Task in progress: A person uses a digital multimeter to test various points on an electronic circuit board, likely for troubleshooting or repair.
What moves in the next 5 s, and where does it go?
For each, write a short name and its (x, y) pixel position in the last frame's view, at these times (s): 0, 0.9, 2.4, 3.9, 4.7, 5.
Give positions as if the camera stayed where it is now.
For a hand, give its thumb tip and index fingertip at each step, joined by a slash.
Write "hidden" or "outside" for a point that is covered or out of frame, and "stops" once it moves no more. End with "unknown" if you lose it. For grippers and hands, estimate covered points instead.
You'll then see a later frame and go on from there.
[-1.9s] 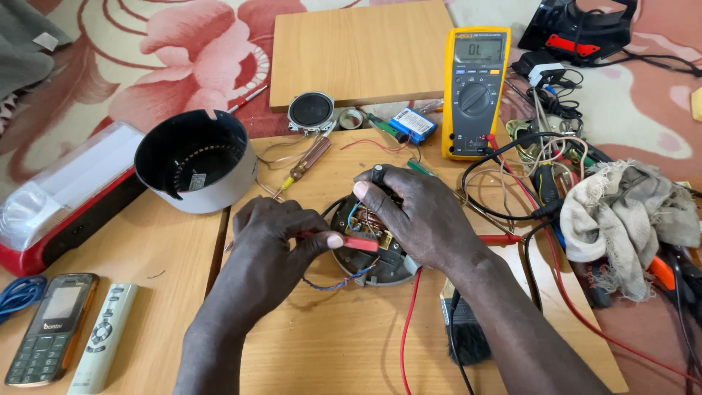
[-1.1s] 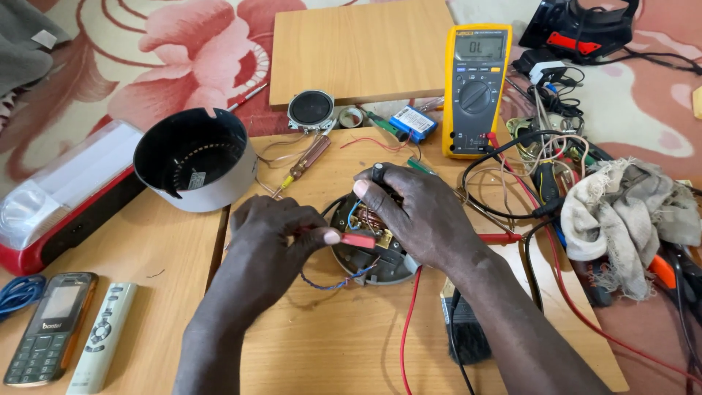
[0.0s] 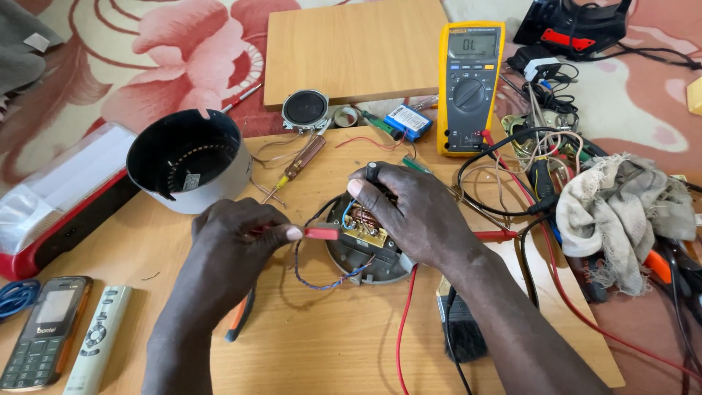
red toothbrush: (287, 232) (319, 245) (325, 265) (290, 228) (333, 239) (343, 248)
left hand: (298, 234)/(291, 236) (331, 249)/(320, 245) (328, 265)/(320, 273) (301, 232)/(291, 230) (342, 240)/(334, 253) (353, 254)/(348, 260)

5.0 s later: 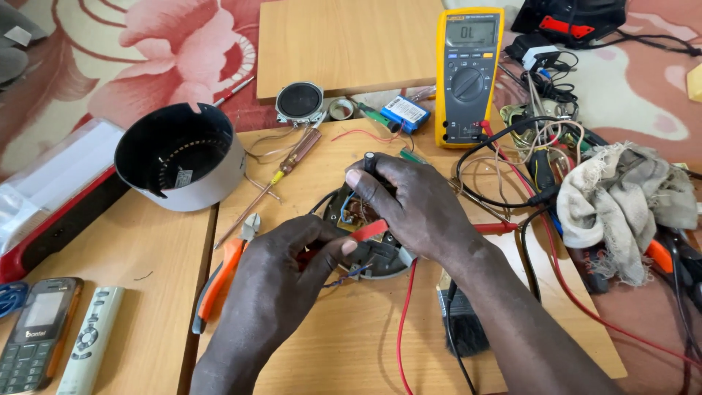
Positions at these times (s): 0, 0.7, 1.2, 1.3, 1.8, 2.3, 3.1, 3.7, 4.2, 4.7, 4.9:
red toothbrush: (340, 244) (330, 254) (373, 208) (362, 194) (451, 177) (445, 171) (493, 149) (444, 169) (450, 160) (412, 181) (466, 149)
round base with transformer and wires: (369, 228) (368, 228) (381, 226) (382, 224) (381, 222) (375, 222) (369, 217) stops
left hand: (350, 250)/(345, 256) (331, 257)/(327, 277) (369, 218)/(372, 221) (357, 205)/(361, 209) (416, 251)/(368, 188) (399, 250)/(365, 185) (363, 255)/(359, 184) stops
right hand: (356, 178)/(365, 189) (355, 173)/(374, 195) (398, 139)/(399, 139) (411, 138)/(402, 183) (461, 129)/(435, 141) (441, 161)/(448, 127) (488, 125)/(456, 145) (441, 157)/(437, 171) (447, 153)/(441, 158) (406, 180)/(400, 184) (462, 145)/(457, 145)

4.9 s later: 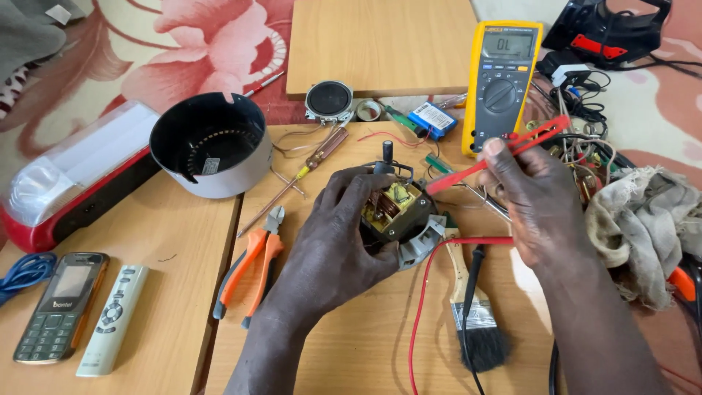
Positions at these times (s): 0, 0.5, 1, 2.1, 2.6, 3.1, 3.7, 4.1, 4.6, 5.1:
red toothbrush: (497, 156) (512, 151) (513, 148) (506, 147) (514, 143) (500, 151) (451, 160) (517, 135) (460, 146) (476, 142)
round base with transformer and wires: (393, 215) (395, 217) (394, 222) (391, 219) (391, 217) (381, 231) stops
left hand: (390, 251)/(389, 181) (388, 255)/(385, 167) (400, 212)/(373, 139) (293, 172)/(286, 169) (419, 230)/(360, 179) (380, 260)/(365, 189) (379, 176)/(375, 187) (355, 180)/(373, 188) (353, 184)/(368, 183) (353, 187)/(369, 190)
right hand: (493, 151)/(487, 151) (508, 138)/(499, 152) (515, 135)/(506, 148) (507, 137)/(495, 148) (513, 142)/(493, 135) (497, 137)/(468, 144) (449, 158)/(406, 141) (490, 138)/(473, 131) (445, 154)/(427, 173) (466, 145)/(441, 168)

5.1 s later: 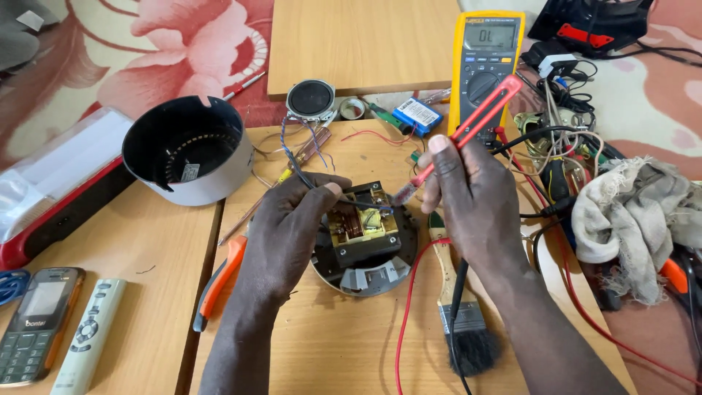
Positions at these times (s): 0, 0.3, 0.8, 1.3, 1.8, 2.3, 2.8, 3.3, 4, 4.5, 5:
red toothbrush: (456, 140) (475, 144) (447, 184) (422, 216) (407, 235) (409, 233) (420, 235) (430, 239) (443, 241) (429, 230) (429, 223)
left hand: (332, 190)/(350, 193) (330, 192)/(346, 187) (339, 182)/(345, 210) (366, 234)/(359, 192) (379, 248)/(368, 194) (381, 247)/(366, 196) (382, 247)/(366, 196) (379, 245)/(362, 191) (381, 244)/(363, 189) (382, 257)/(359, 185) (382, 260)/(358, 188)
right hand: (446, 144)/(422, 168) (446, 151)/(433, 142) (451, 178)/(444, 154) (423, 216)/(405, 189) (406, 245)/(397, 210) (403, 234)/(393, 206) (412, 243)/(400, 211) (430, 251)/(405, 223) (459, 249)/(427, 252) (429, 231)/(410, 216) (425, 225)/(403, 213)

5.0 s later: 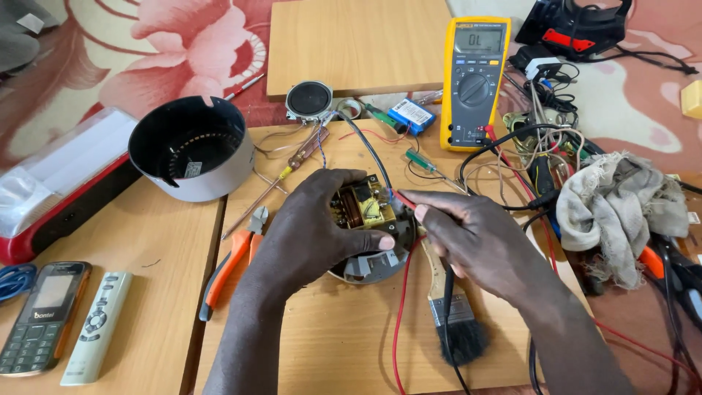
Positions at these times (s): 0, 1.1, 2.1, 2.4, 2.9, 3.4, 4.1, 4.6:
red toothbrush: (430, 215) (420, 174) (425, 219) (458, 209) (426, 221) (454, 209) (492, 208) (500, 225)
left hand: (386, 249)/(362, 182) (389, 251)/(352, 174) (365, 255)/(353, 186) (366, 260)/(353, 185) (358, 274)/(354, 185) (353, 270)/(356, 184) (371, 270)/(352, 179) (406, 250)/(349, 173)
right hand: (427, 217)/(405, 206) (414, 180)/(397, 175) (405, 233)/(405, 225) (446, 217)/(446, 209) (403, 236)/(405, 226) (443, 217)/(444, 212) (461, 183)/(462, 170) (398, 202)/(394, 176)

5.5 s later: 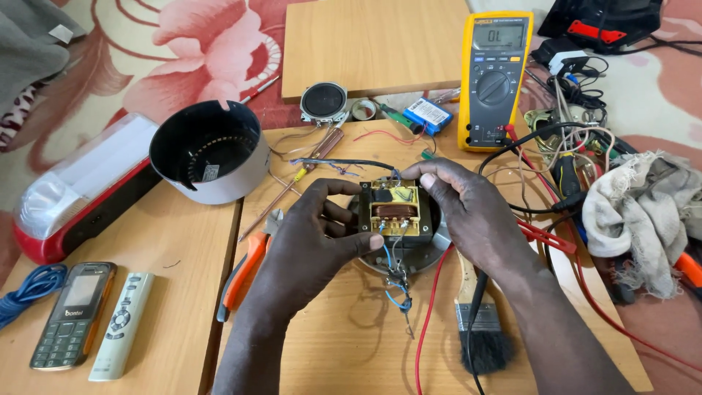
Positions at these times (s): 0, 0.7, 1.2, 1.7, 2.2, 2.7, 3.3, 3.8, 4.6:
red toothbrush: (518, 227) (518, 227) (498, 217) (498, 197) (462, 202) (451, 206) (446, 206) (507, 170) (473, 185)
left hand: (375, 246)/(360, 193) (375, 239)/(358, 176) (377, 233)/(365, 183) (376, 241)/(367, 185) (380, 241)/(370, 183) (380, 243)/(369, 187) (381, 242)/(368, 187) (374, 242)/(372, 184) (370, 227)/(368, 197)
right hand: (427, 181)/(407, 180) (427, 180)/(406, 177) (474, 180)/(483, 176) (478, 189)/(491, 180) (446, 207)/(439, 196) (422, 208)/(417, 201) (422, 206)/(424, 203) (483, 173)/(482, 159) (464, 195)/(453, 174)

